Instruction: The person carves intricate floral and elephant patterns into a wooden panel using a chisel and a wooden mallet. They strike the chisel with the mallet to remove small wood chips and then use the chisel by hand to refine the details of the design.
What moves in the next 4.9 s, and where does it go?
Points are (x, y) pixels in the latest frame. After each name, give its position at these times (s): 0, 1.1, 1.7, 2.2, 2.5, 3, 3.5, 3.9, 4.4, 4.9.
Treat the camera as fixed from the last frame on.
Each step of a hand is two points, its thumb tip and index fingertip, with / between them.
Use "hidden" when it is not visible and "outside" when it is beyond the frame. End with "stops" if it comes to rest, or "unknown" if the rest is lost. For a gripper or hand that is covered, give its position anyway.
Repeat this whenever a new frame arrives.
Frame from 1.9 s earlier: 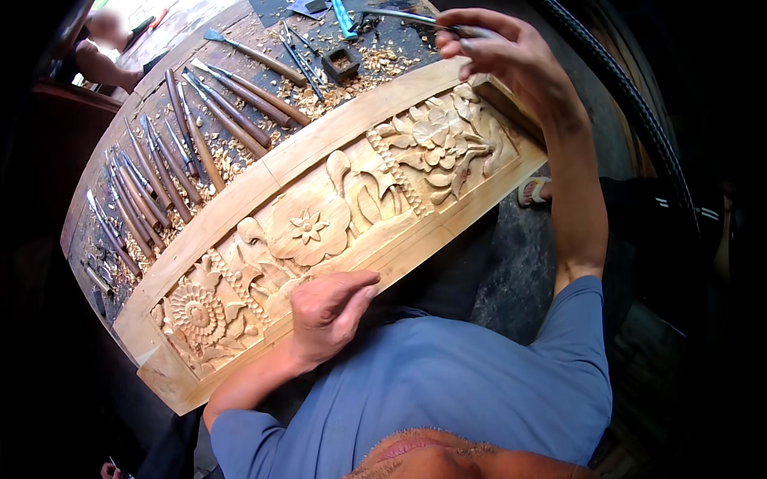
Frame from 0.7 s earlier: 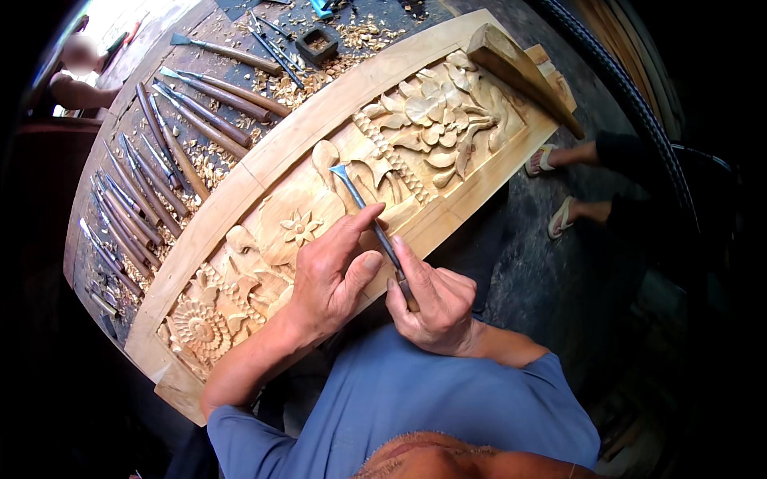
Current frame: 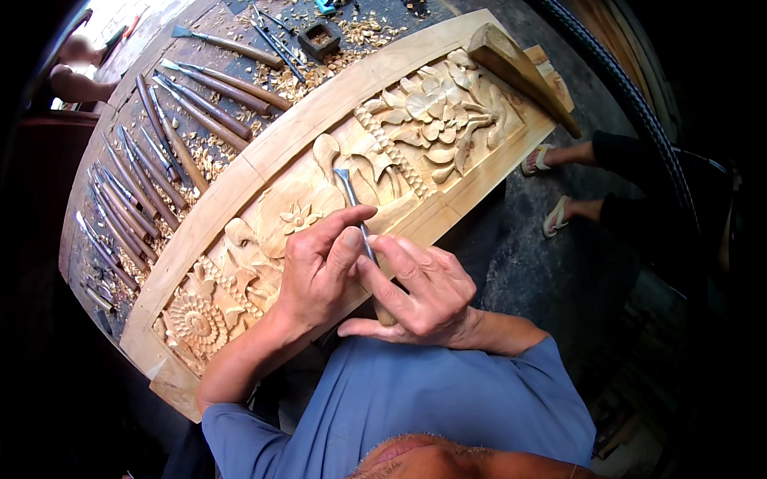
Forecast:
wood-handled chisel with flared steel blade: (367, 242) (331, 248) (329, 246) (327, 244) (327, 243) (331, 245) (319, 230) (317, 221) (318, 230) (316, 219)
left hand: (355, 229)/(367, 217) (344, 381)/(296, 252) (337, 354)/(319, 272) (329, 310)/(306, 282) (333, 293)/(316, 274) (317, 306)/(309, 290) (325, 296)/(325, 274) (300, 318)/(294, 300) (296, 323)/(290, 306) (317, 282)/(321, 264)
right hand: (352, 315)/(370, 266) (317, 303)/(314, 286) (320, 322)/(311, 291) (322, 335)/(308, 296) (321, 334)/(311, 297) (323, 331)/(319, 299) unknown

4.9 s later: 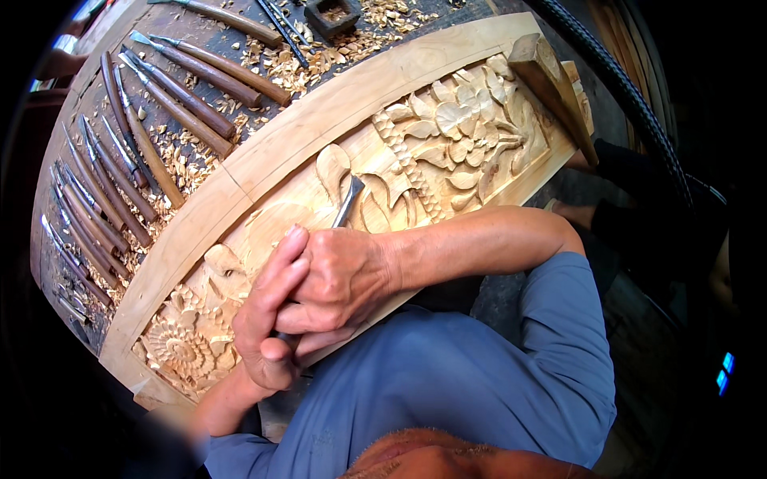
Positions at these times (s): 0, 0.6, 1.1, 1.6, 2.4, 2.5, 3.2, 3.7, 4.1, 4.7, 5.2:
wood-handled chisel with flared steel blade: (321, 260) (326, 283) (325, 272) (328, 280) (323, 265) (322, 265) (322, 277) (318, 260) (318, 265) (313, 251) (319, 270)
left hand: (325, 338)/(329, 318) (302, 371)/(304, 365) (339, 339)/(344, 341) (308, 360)/(311, 372) (312, 338)/(332, 286) (312, 339)/(326, 279) (331, 407)/(299, 279) (297, 374)/(285, 253) (307, 386)/(288, 263) (288, 375)/(276, 250) (323, 412)/(286, 273)

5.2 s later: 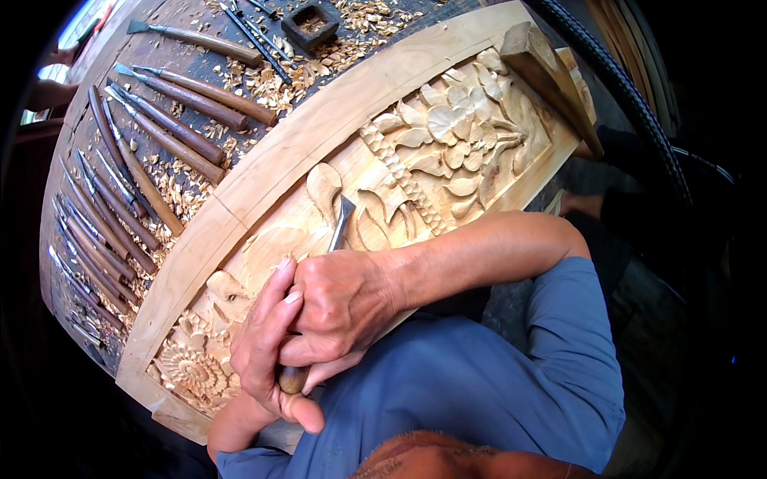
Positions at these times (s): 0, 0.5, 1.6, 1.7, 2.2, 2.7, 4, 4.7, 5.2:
wood-handled chisel with flared steel blade: (320, 290) (315, 283) (308, 277) (307, 277) (311, 283) (311, 273) (339, 298) (323, 290) (313, 287)
left hand: (330, 430)/(286, 296) (335, 395)/(282, 276) (323, 365)/(278, 270) (326, 369)/(281, 270) (333, 376)/(283, 279) (326, 355)/(278, 265) (386, 399)/(313, 301) (343, 389)/(294, 284) (331, 393)/(280, 270)
right hand: (307, 380)/(305, 340) (302, 358)/(300, 333) (295, 342)/(293, 325) (294, 345)/(295, 327) (294, 352)/(298, 331) (285, 340)/(285, 320) (349, 378)/(338, 342) (312, 364)/(312, 336) (284, 366)/(289, 333)

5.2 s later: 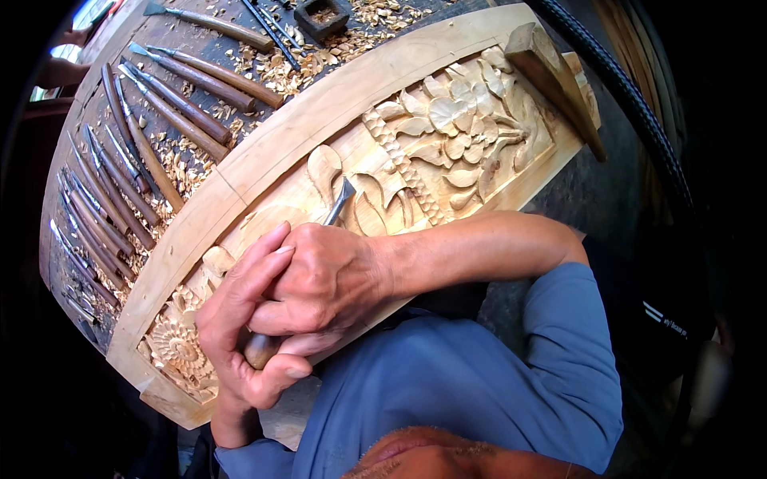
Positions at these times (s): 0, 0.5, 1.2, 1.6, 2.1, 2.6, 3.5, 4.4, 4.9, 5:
wood-handled chisel with flared steel blade: (307, 268) (296, 262) (300, 252) (301, 274) (300, 263) (301, 257) (312, 295) (465, 200) (440, 193) (439, 194)
left hand: (315, 373)/(275, 250) (287, 355)/(261, 233) (310, 337)/(268, 240) (263, 432)/(266, 263) (267, 432)/(276, 251) (278, 392)/(272, 250) (213, 314)/(245, 247) (501, 230)/(512, 182) (526, 224)/(461, 182) (523, 227)/(460, 185)
right hand: (272, 348)/(280, 314) (253, 334)/(275, 304) (265, 315)/(264, 300) (266, 336)/(284, 311) (264, 353)/(279, 306) (265, 338)/(280, 303) (289, 355)/(291, 340) (527, 202)/(522, 184) (470, 215)/(464, 186) (470, 217)/(461, 190)

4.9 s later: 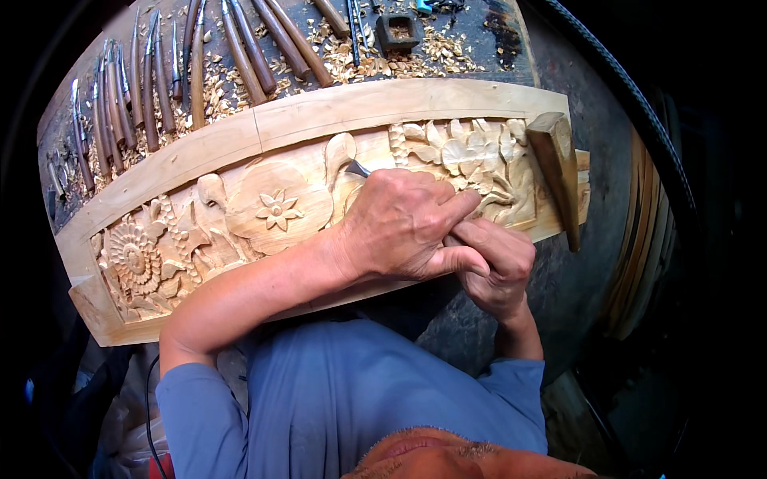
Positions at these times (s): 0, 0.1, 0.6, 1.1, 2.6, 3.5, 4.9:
wood-handled chisel with flared steel blade: (425, 216) (425, 217) (421, 218) (418, 217) (426, 206) (425, 192) (441, 182)
left hand: (488, 267)/(447, 214) (484, 269)/(444, 217) (479, 272)/(458, 218) (481, 263)/(451, 218) (479, 267)/(475, 193) (483, 250)/(473, 174) (469, 272)/(489, 159)
right hand: (443, 245)/(448, 219) (442, 247)/(444, 221) (441, 250)/(441, 226) (445, 249)/(440, 226) (462, 221)/(454, 209) (457, 205)/(451, 191) (469, 196)/(465, 180)

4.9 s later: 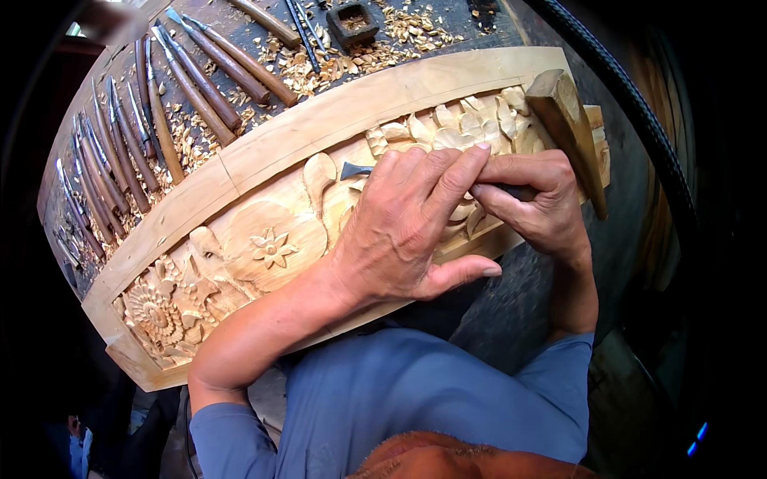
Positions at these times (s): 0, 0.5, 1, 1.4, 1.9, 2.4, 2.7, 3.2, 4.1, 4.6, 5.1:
wood-handled chisel with flared steel blade: (440, 181) (440, 175) (444, 162) (444, 157) (433, 143) (440, 151) (441, 165) (439, 175) (437, 235) (411, 245) (415, 238)
left hand: (487, 275)/(487, 146) (495, 271)/(479, 136) (488, 277)/(495, 148) (492, 270)/(477, 125) (498, 266)/(476, 117) (490, 267)/(496, 149) (489, 260)/(484, 136) (494, 277)/(486, 140) (493, 331)/(507, 221) (423, 327)/(399, 235) (423, 319)/(402, 236)
right hand: (475, 189)/(467, 172) (471, 181)/(461, 163) (479, 166)/(470, 149) (477, 159)/(465, 140) (470, 144)/(459, 126) (480, 155)/(470, 138) (478, 167)/(469, 152) (476, 181)/(468, 166) (470, 270)/(472, 255) (437, 274)/(425, 246) (442, 267)/(430, 240)

